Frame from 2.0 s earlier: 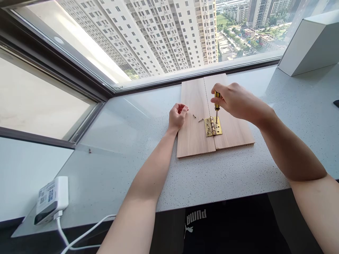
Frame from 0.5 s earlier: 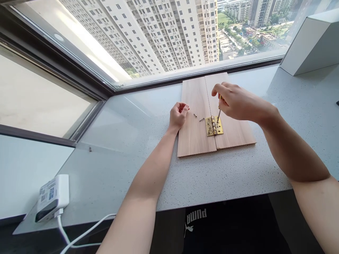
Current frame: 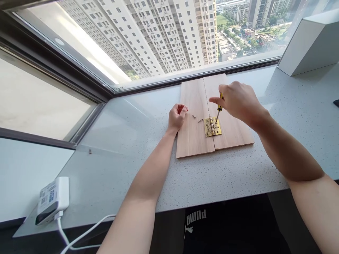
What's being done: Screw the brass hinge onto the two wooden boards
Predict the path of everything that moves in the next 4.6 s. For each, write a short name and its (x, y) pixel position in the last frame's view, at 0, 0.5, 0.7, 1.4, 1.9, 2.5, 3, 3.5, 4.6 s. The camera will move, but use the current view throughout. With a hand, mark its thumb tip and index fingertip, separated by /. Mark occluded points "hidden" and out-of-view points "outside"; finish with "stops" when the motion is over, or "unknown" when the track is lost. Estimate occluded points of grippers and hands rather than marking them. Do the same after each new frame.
right hand: (212, 98)/(222, 101) (215, 100)/(216, 101) (212, 98)/(219, 101) (211, 100)/(219, 102) (211, 104)/(208, 101) (212, 96)/(223, 103) (211, 99)/(210, 103) (208, 96)/(220, 101) (210, 97)/(218, 101)

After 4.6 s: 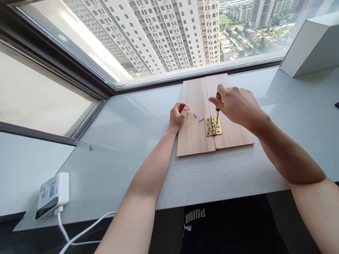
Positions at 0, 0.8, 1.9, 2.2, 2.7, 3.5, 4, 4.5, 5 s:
yellow and black screwdriver: (218, 107) (226, 106) (224, 105) (227, 106) (222, 105) (224, 106) (227, 106) (223, 104) (225, 106)
right hand: (212, 97)/(219, 101) (223, 99)/(232, 104) (225, 98)/(223, 97) (223, 98)/(234, 105) (225, 99)/(222, 100) (226, 97)/(221, 95) (223, 93)/(234, 105) (223, 96)/(223, 97) (225, 99)/(223, 96)

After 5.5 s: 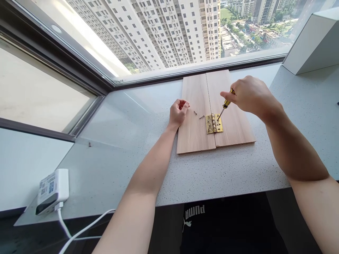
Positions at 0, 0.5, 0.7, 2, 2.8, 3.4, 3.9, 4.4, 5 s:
right hand: (222, 93)/(234, 104) (225, 96)/(229, 101) (222, 94)/(235, 104) (225, 101)/(224, 98) (226, 97)/(225, 98) (226, 95)/(231, 98) (222, 94)/(232, 102) (218, 93)/(221, 101) (233, 95)/(228, 98)

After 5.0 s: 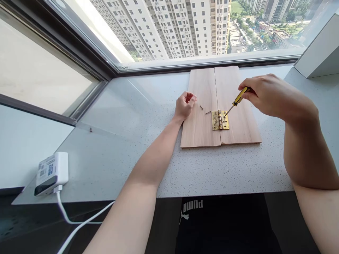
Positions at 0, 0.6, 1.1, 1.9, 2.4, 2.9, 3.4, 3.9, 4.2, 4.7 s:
right hand: (244, 93)/(237, 96) (235, 90)/(240, 100) (234, 91)/(239, 97) (236, 100)/(241, 101) (230, 92)/(229, 93) (234, 97)/(240, 101) (237, 101)/(238, 99) (228, 93)/(241, 103) (234, 96)/(233, 95) (232, 90)/(243, 99)

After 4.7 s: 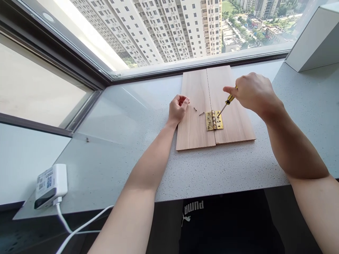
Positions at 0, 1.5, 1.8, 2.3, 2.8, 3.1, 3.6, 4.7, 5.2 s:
yellow and black screwdriver: (229, 99) (222, 102) (222, 103) (223, 102) (234, 91) (232, 92) (233, 92) (225, 103) (226, 101)
small metal screw: (195, 109) (195, 109) (195, 110) hidden hidden hidden (219, 120) stops
left hand: (188, 98)/(186, 101) (194, 103)/(193, 104) (196, 111)/(197, 110) (195, 111)/(195, 112) (216, 112)/(216, 113) (219, 118)/(218, 117) (219, 120)/(218, 122) (219, 121)/(223, 110) (219, 121)/(225, 111)
right hand: (223, 89)/(235, 98) (218, 100)/(222, 100) (219, 100)/(223, 101) (219, 101)/(225, 102) (228, 89)/(236, 90) (225, 89)/(236, 90) (226, 91)/(236, 91) (218, 103)/(225, 101) (220, 101)/(225, 98)

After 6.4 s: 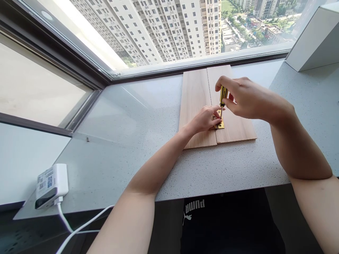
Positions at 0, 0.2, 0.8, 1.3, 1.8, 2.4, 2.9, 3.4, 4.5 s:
yellow and black screwdriver: (222, 102) (220, 100) (220, 100) (219, 99) (219, 101) (219, 101) (223, 102) (221, 103) (220, 111)
left hand: (221, 120)/(222, 117) (220, 120)/(222, 117) (196, 99)/(195, 94) (192, 98)/(191, 99) stops
right hand: (222, 104)/(212, 97) (218, 102)/(208, 89) (212, 91)/(206, 90) (212, 89)/(207, 86) (211, 88)/(217, 98) (213, 89)/(203, 83) (214, 91)/(218, 95) (211, 93)/(211, 92) (218, 97)/(208, 98)

